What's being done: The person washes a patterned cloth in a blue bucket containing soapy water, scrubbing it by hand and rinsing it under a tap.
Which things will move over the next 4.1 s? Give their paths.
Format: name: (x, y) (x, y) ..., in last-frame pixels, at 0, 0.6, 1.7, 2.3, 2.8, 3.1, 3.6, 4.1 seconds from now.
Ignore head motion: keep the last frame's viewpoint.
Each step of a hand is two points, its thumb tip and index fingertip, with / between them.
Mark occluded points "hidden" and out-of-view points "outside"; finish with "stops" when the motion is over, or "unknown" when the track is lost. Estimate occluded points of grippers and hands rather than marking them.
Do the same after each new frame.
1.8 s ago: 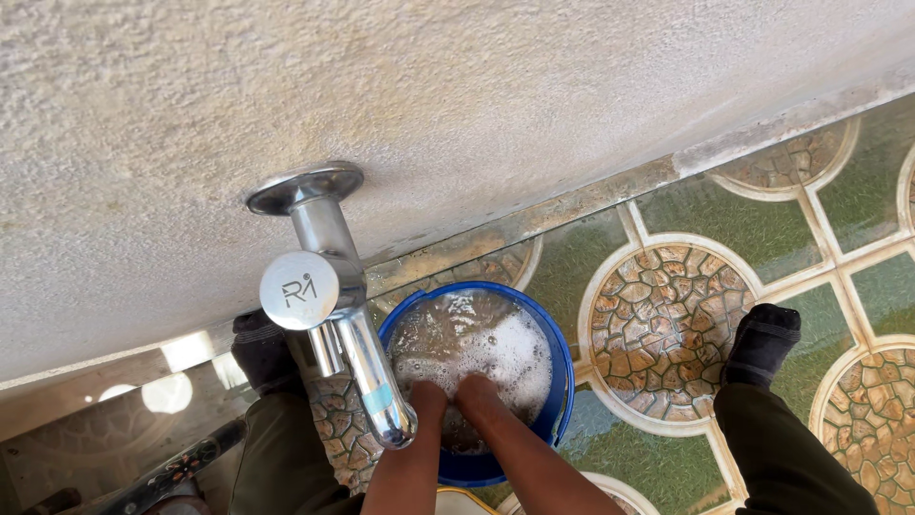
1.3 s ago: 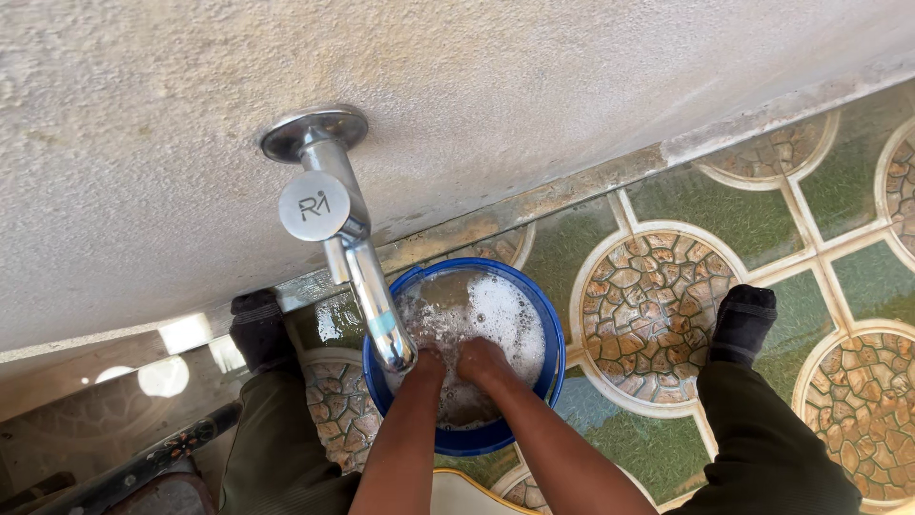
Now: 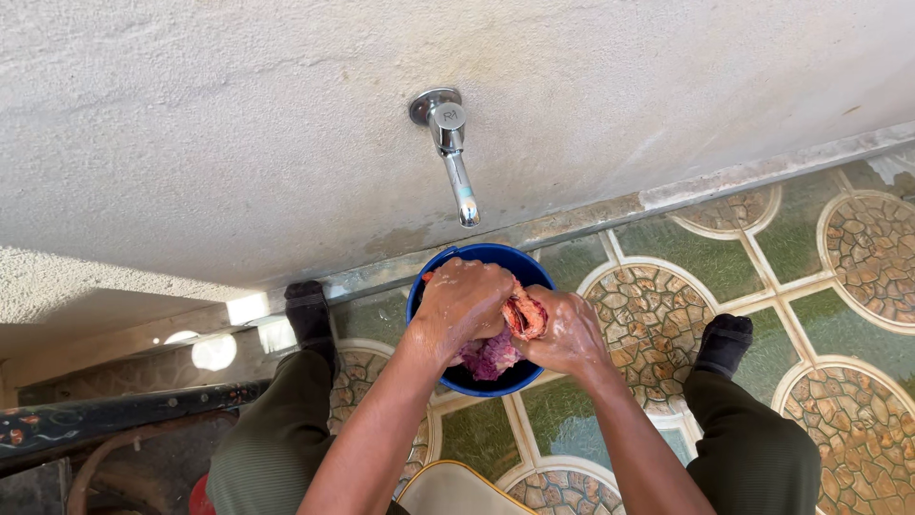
multicolored patterned cloth: (500, 338) (536, 317) (506, 322) (482, 316) (481, 333) hidden hidden hidden
left hand: (482, 309)/(491, 303) (515, 300)/(521, 290) (492, 300)/(500, 283) (474, 336)/(474, 300) (458, 341)/(449, 327) (450, 355)/(447, 343) (440, 369)/(437, 361) (438, 363)/(437, 356)
right hand: (516, 334)/(523, 306) (545, 322)/(548, 283) (518, 325)/(519, 298) (505, 347)/(498, 298) (485, 356)/(480, 315) (480, 367)/(479, 364) (457, 393)/(462, 388) (460, 372)/(459, 361)

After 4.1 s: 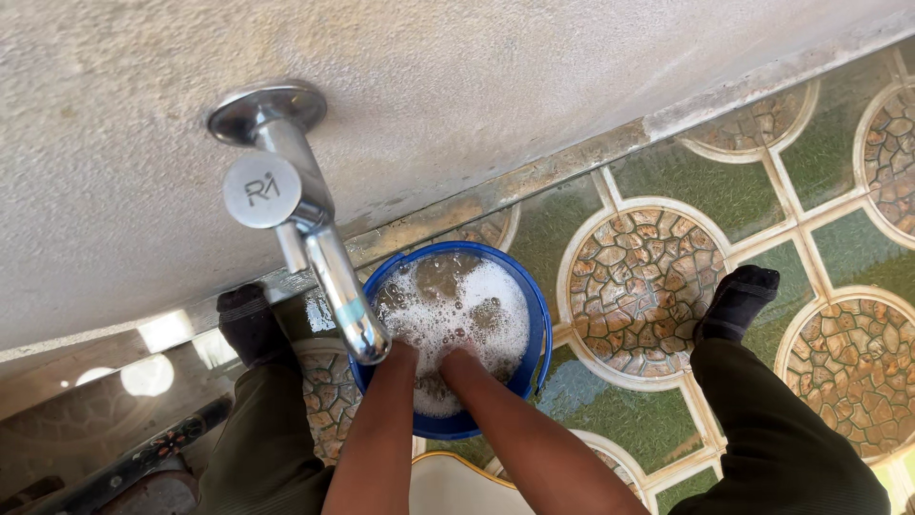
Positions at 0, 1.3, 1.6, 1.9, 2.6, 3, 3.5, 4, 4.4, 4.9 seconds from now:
multicolored patterned cloth: hidden (488, 412) (497, 443) (517, 458) (556, 475) (499, 431) (463, 383) (457, 348) (463, 317) hidden
left hand: (413, 354)/(412, 343) (467, 378)/(464, 371) (474, 406)/(469, 397) (489, 413)/(490, 403) (522, 437)/(512, 429) (476, 386)/(482, 372) (433, 348)/(447, 332) (436, 339)/(450, 296) (441, 330)/(438, 293) (437, 328)/(436, 325)
right hand: (440, 363)/(438, 347) (533, 396)/(507, 347) (541, 421)/(520, 366) (549, 429)/(532, 382) (585, 450)/(563, 392) (530, 415)/(512, 362) (486, 376)/(474, 332) (491, 370)/(476, 313) (471, 350)/(460, 314) (458, 329)/(459, 320)

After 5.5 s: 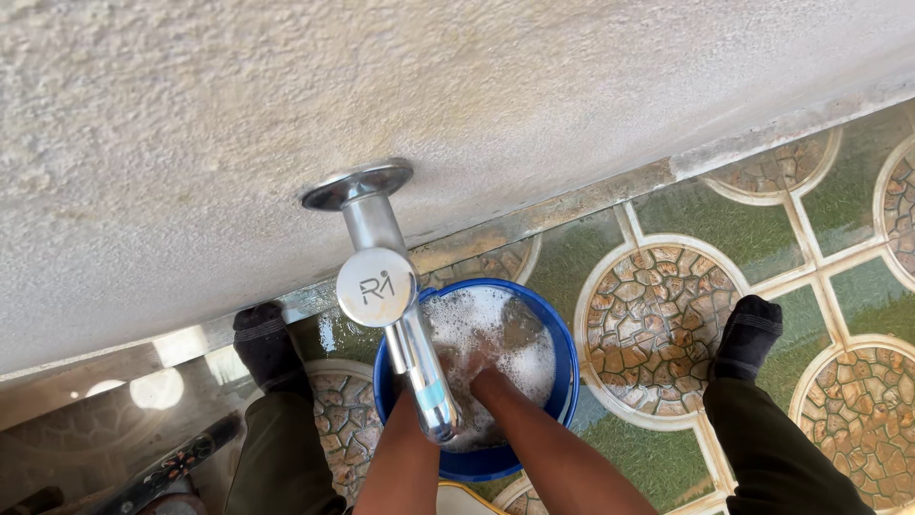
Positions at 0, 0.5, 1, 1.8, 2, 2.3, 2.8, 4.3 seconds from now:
multicolored patterned cloth: hidden hidden (458, 343) (498, 363) (515, 363) (551, 368) (546, 385) (575, 394)
left hand: (443, 337)/(440, 337) (443, 339)/(438, 341) (446, 353)/(445, 349) (483, 389)/(480, 376) (493, 415)/(491, 403) (522, 465)/(517, 458) (531, 490)/(525, 477) (569, 510)/(565, 505)
right hand: (457, 365)/(451, 352) (459, 367)/(446, 342) (483, 378)/(463, 327) (523, 439)/(525, 395) (537, 459)/(542, 410) (561, 492)/(590, 457) (571, 512)/(598, 469) outside/(622, 480)

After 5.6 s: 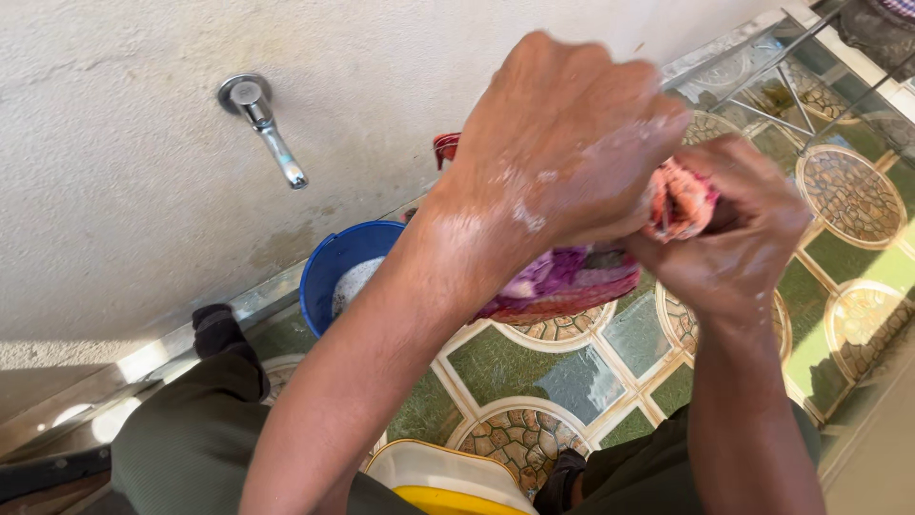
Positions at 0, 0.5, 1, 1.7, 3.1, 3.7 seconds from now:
multicolored patterned cloth: (586, 260) (605, 237) (583, 294) stops
blue plastic bucket: (363, 286) (363, 286) (363, 286) (383, 300) (518, 318) (591, 335)
left hand: (641, 156)/(640, 137) (558, 247)/(561, 187) (444, 337)/(452, 290) (356, 331)/(332, 317) (506, 261)/(493, 273) (449, 260)/(445, 263)
right hand: (613, 199)/(653, 156) (643, 239)/(620, 188) (534, 375)/(536, 343) (442, 366)/(412, 342) (550, 342)/(536, 334) (651, 355)/(636, 344)

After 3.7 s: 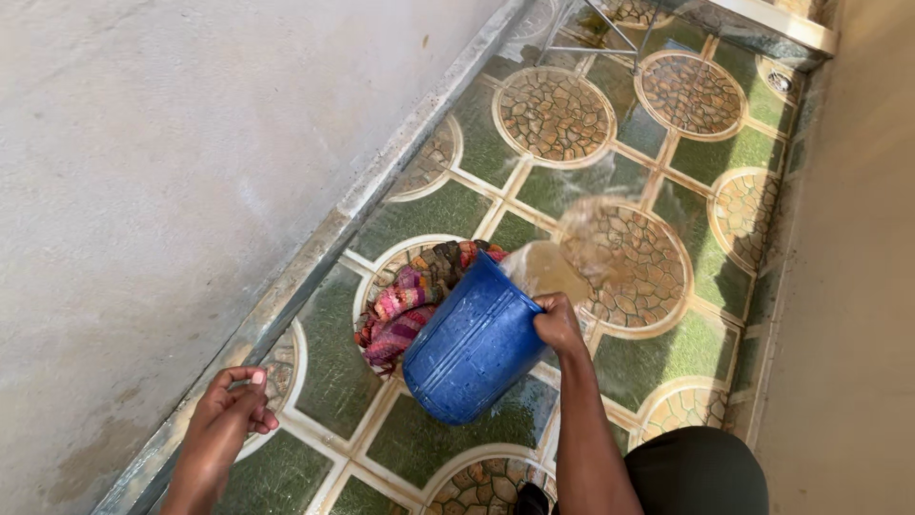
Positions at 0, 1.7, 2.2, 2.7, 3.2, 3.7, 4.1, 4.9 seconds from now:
blue plastic bucket: (475, 340) (518, 173) (474, 224) (387, 257) (269, 409) (234, 440) (219, 455) (238, 426)
right hand: (542, 322)/(524, 320) (588, 249)/(588, 218) (561, 270)/(564, 250) (469, 246)/(466, 237) (297, 452)/(298, 451) (305, 487)/(293, 495) outside/(271, 512) (231, 420)/(230, 424)

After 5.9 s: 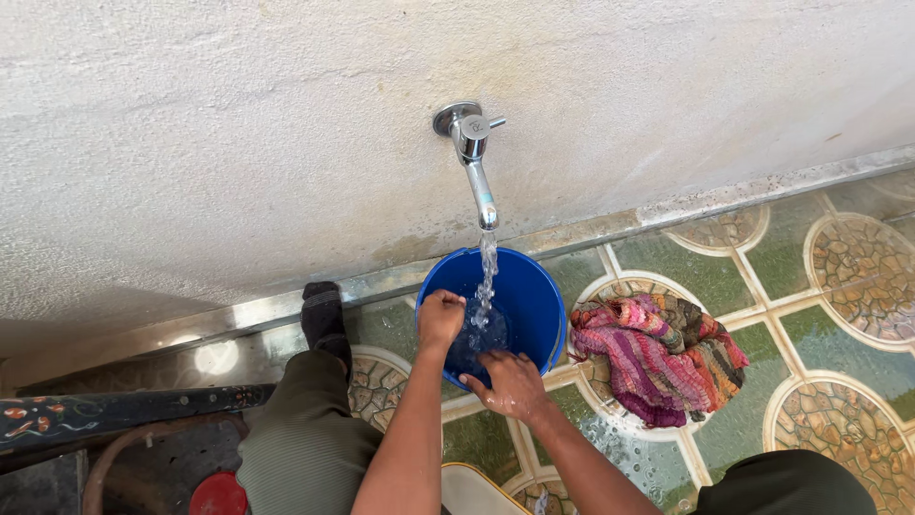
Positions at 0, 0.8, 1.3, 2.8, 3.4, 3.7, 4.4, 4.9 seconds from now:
blue plastic bucket: (490, 320) (486, 350) (500, 338) (832, 269) (532, 320) (483, 330) stops
left hand: (463, 300)/(460, 304) (426, 312)/(399, 301) (392, 284)/(404, 305) (443, 292)/(453, 301) (421, 298)/(425, 311) (441, 331)/(407, 324) (433, 366)/(398, 333) (435, 364)/(399, 334)
right hand: (469, 372)/(480, 357) (517, 418)/(501, 411) (531, 410)/(511, 405) (822, 383)/(818, 348) (528, 389)/(510, 380) (517, 405)/(502, 388) (533, 407)/(514, 374) (520, 412)/(516, 364)

